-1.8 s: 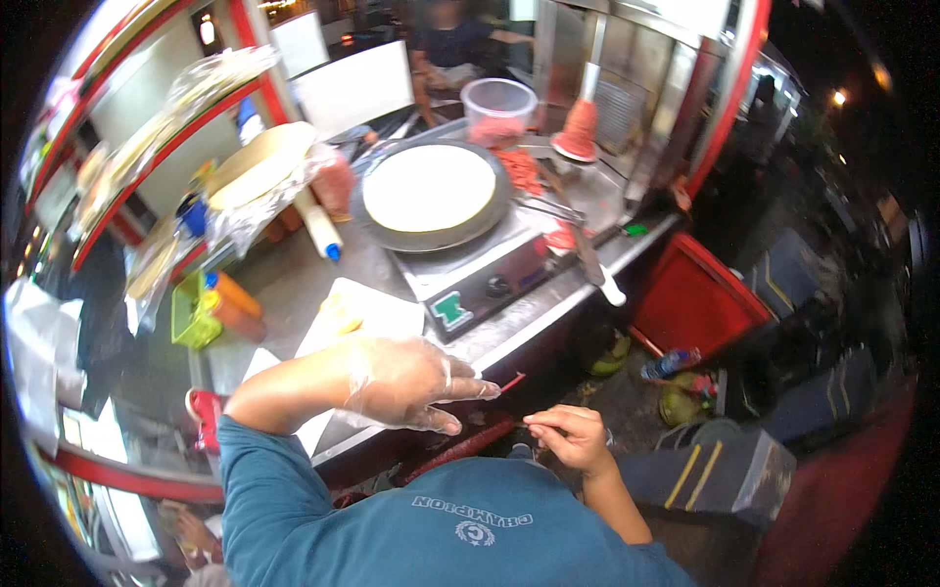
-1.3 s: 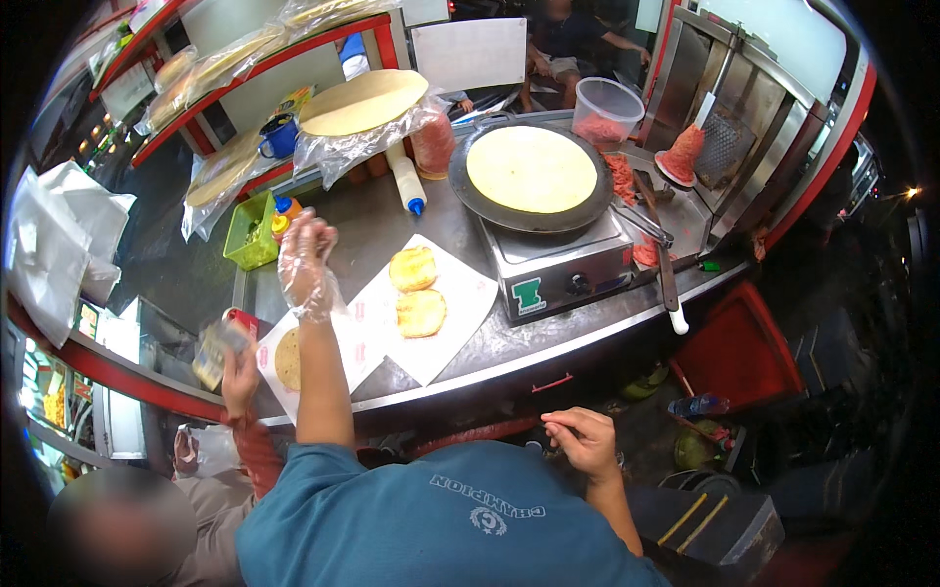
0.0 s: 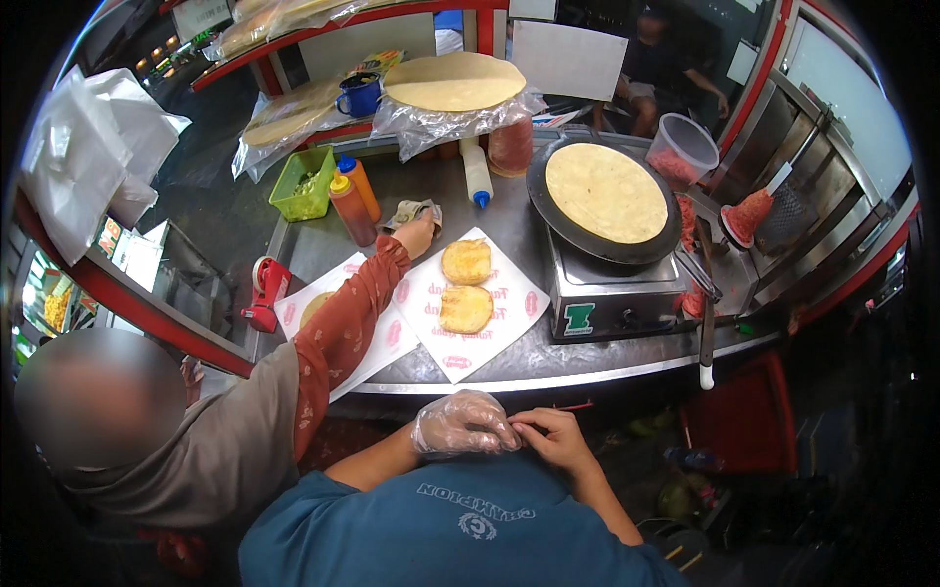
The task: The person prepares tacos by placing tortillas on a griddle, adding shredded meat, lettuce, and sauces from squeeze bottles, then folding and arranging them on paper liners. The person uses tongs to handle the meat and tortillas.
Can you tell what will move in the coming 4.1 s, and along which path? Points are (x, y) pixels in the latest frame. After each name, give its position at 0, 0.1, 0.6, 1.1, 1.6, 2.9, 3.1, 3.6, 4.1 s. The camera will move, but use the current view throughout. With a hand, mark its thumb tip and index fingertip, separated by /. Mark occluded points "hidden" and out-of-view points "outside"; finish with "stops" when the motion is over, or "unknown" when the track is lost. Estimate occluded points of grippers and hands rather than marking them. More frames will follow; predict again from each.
metal tongs: (696, 274) (696, 274) (696, 274) (678, 240) (726, 238) (708, 272) stops
left hand: (496, 450)/(508, 445) (504, 452)/(517, 446) (517, 458)/(533, 449) (539, 429)/(545, 420) (608, 433)/(602, 430) (384, 238)/(394, 236) (419, 260)/(422, 259) (370, 429)/(378, 424) (366, 390)/(372, 381)
right hand: (516, 428)/(512, 420) (519, 431)/(514, 422) (613, 377)/(611, 370) (674, 263)/(676, 260) (713, 260)/(722, 265) (720, 273)/(730, 270) (544, 294)/(538, 271) (449, 242)/(416, 217) (417, 216)/(418, 214)

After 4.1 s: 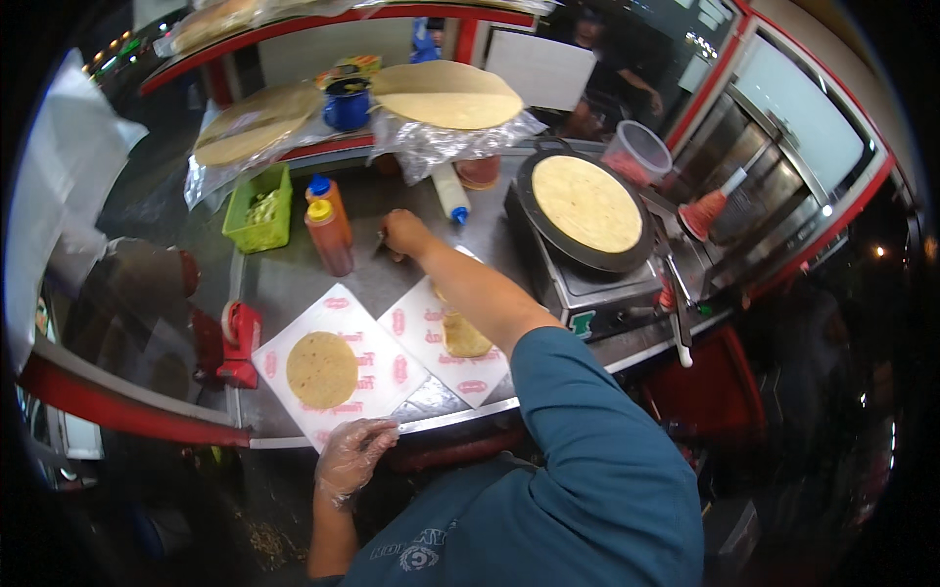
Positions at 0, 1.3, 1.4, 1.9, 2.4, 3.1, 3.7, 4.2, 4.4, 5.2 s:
bunch of banknotes: (389, 242) (559, 412) (558, 419) hidden hidden hidden hidden hidden hidden hidden
cash drawer with red handle: hidden (553, 437) (554, 438) (558, 413) hidden hidden hidden hidden hidden hidden
red sauce squeeze bottle with yellow cap: (329, 238) (329, 238) (329, 238) (329, 238) (329, 238) (525, 257) (505, 277) (530, 280) (380, 290) (285, 250)
left hand: (391, 437)/(392, 426) (563, 460)/(553, 451) (562, 461)/(553, 452) (547, 430)/(537, 423) (310, 226)/(266, 231) (420, 469)/(430, 441) (462, 457)/(464, 432) (432, 458)/(432, 435) (435, 463)/(443, 437) (307, 246)/(264, 234)
right hand: (386, 237)/(386, 236) (558, 418)/(556, 407) (555, 417)/(558, 403) (578, 430)/(572, 428) (487, 406)/(483, 408) (496, 264)/(519, 244) (481, 295)/(494, 272) (503, 283)/(519, 266) (357, 305)/(368, 279) (427, 168)/(424, 147)

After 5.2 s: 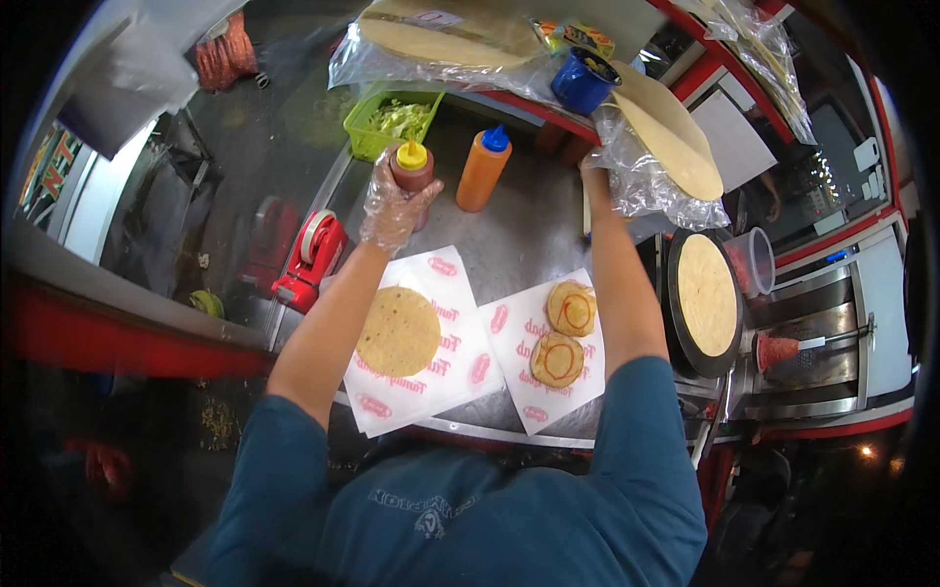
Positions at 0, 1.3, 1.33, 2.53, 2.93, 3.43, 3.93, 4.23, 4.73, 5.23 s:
white mayonnaise squeeze bottle with red cap: hidden (665, 351) (697, 366) (640, 309) (639, 291) (624, 283) (645, 280) (637, 335) (639, 329) (614, 319)
left hand: (438, 187)/(395, 148) (667, 403)/(700, 307) (667, 413)/(703, 312) (464, 468)/(475, 452) (456, 464)/(467, 449) (462, 465)/(473, 450) (467, 461)/(478, 449) (467, 464)/(476, 452) (474, 463)/(486, 453) (465, 449)/(475, 440)
right hand: (584, 168)/(590, 146) (642, 387)/(655, 349) (654, 374)/(664, 343) (632, 299)/(651, 290) (626, 287)/(648, 278) (614, 282)/(631, 274) (628, 284)/(645, 277) (614, 340)/(631, 328) (613, 334)/(633, 323) (596, 325)/(610, 313)

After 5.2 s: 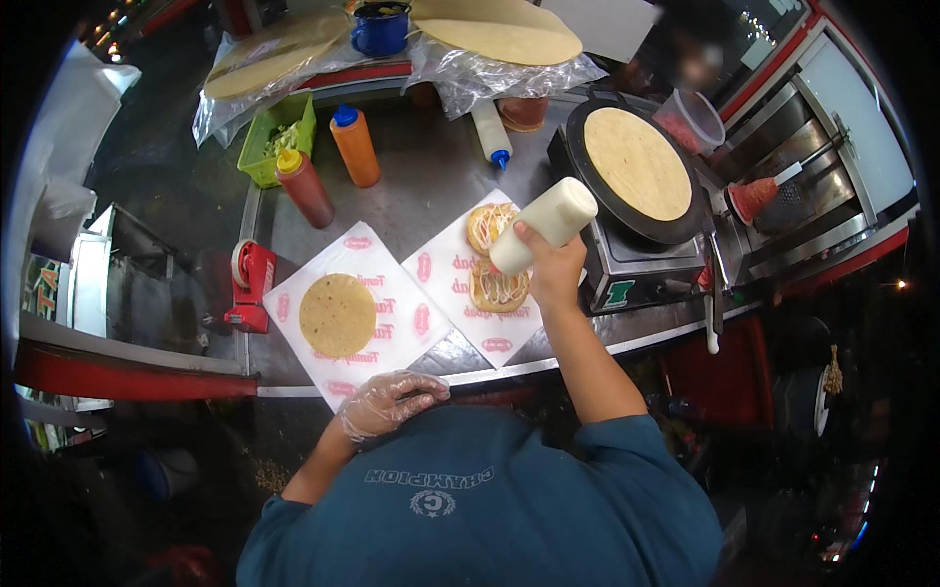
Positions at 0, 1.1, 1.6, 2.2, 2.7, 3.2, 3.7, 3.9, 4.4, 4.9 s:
large tortilla: (637, 163) (637, 163) (637, 163) (669, 113) (669, 184) (672, 194) (649, 178) (639, 163) (626, 157) (637, 171)
metal tongs: (717, 261) (717, 261) (715, 244) (696, 95) (707, 201) (727, 234) (701, 215) (685, 174) (690, 232) (704, 261)
white mayonnaise squeeze bottle with red cap: (542, 226) (458, 302) (395, 175) (421, 170) stops
left hand: (433, 405)/(442, 394) (448, 249)/(460, 234) (400, 159)/(365, 136) (499, 296)/(478, 254) (596, 415)/(588, 417) (579, 423)/(569, 428) (465, 393)/(477, 392) (498, 335)/(513, 334) (609, 155)/(601, 148) (632, 430)/(652, 414)
right hand: (513, 237)/(529, 221) (585, 282)/(580, 259) (720, 259)/(722, 259) (705, 122)/(692, 119) (692, 222)/(690, 217) (725, 255)/(713, 258) (705, 211)/(708, 227) (689, 186)/(692, 202) (683, 262)/(688, 254) (697, 268)/(709, 268)

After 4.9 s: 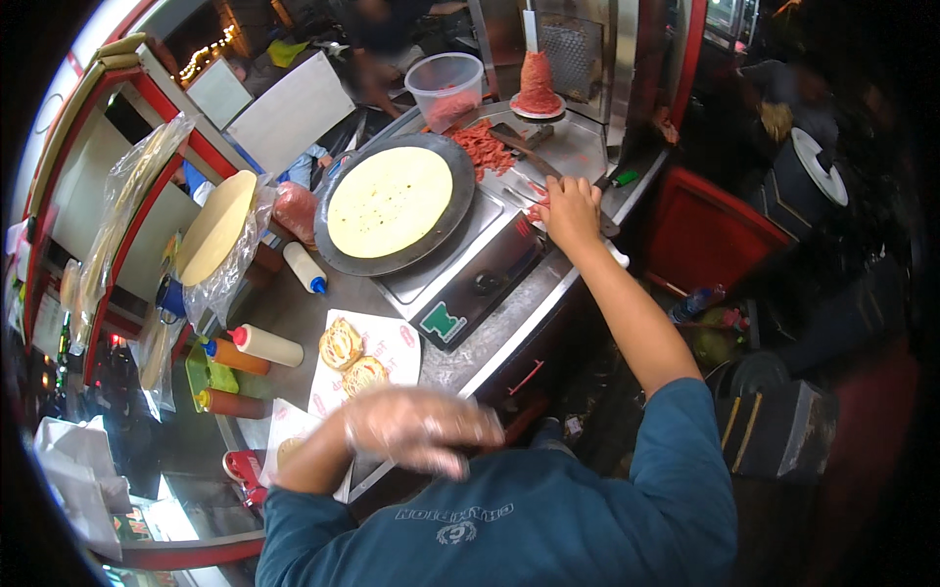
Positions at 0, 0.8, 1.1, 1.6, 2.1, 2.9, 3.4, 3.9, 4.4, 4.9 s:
metal tongs: (529, 197) hidden hidden (503, 187) (522, 172) (486, 131) (359, 251) (359, 230) (298, 308) (300, 348)
red sauce squeeze bottle with yellow cap: (231, 404) (231, 404) (231, 404) (231, 404) (231, 404) (231, 404) (231, 404) (228, 407) (248, 366) (240, 369)
portion of shredded red meat: hidden hidden hidden hidden hidden (474, 134) (361, 239) (361, 217) (327, 293) (333, 352)
left hand: (458, 467)/(488, 434) (477, 513)/(487, 504) (479, 511)/(491, 499) (469, 468)/(482, 451) (459, 429)/(470, 420) (369, 475)/(378, 470) (368, 413)/(341, 393) (251, 400)/(237, 404) (286, 384)/(263, 374) (212, 387)/(209, 383)
right hand: (527, 210)/(541, 195) (467, 290)/(474, 282) (476, 288)/(486, 271) (524, 208)/(526, 197) (523, 169)/(530, 178) (511, 135)/(514, 129) (413, 231)/(419, 222) (423, 218)/(424, 211) (356, 277)/(361, 271) (339, 324)/(354, 313)

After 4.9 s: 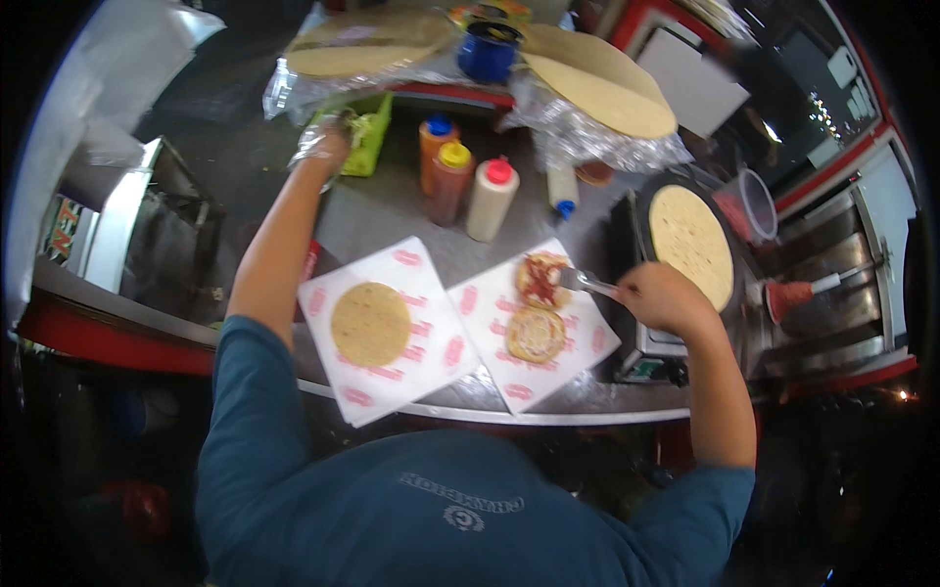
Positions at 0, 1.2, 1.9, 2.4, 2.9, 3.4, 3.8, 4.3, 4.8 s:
metal tongs: (592, 285) (589, 324) (574, 343) (558, 345) (586, 355) (575, 369) (581, 384) (573, 370) (567, 377)
handful of shredded lettuce: hidden (367, 157) (552, 330) (538, 336) (532, 331) stops
left hand: (327, 138)/(325, 130) (376, 136)/(376, 142) (530, 335)/(545, 291) (510, 318)/(531, 277) (363, 218)/(367, 198) (360, 163)/(356, 158) (330, 165)/(329, 143) (342, 161)/(330, 151) (321, 125)/(319, 121)
right hand: (607, 288)/(617, 292) (601, 367)/(601, 352) (582, 375)/(587, 358) (566, 382)/(581, 361) (586, 386)/(595, 369) (581, 401)/(592, 378) (577, 419)/(592, 397) (576, 409)/(589, 386) (574, 414)/(586, 392)

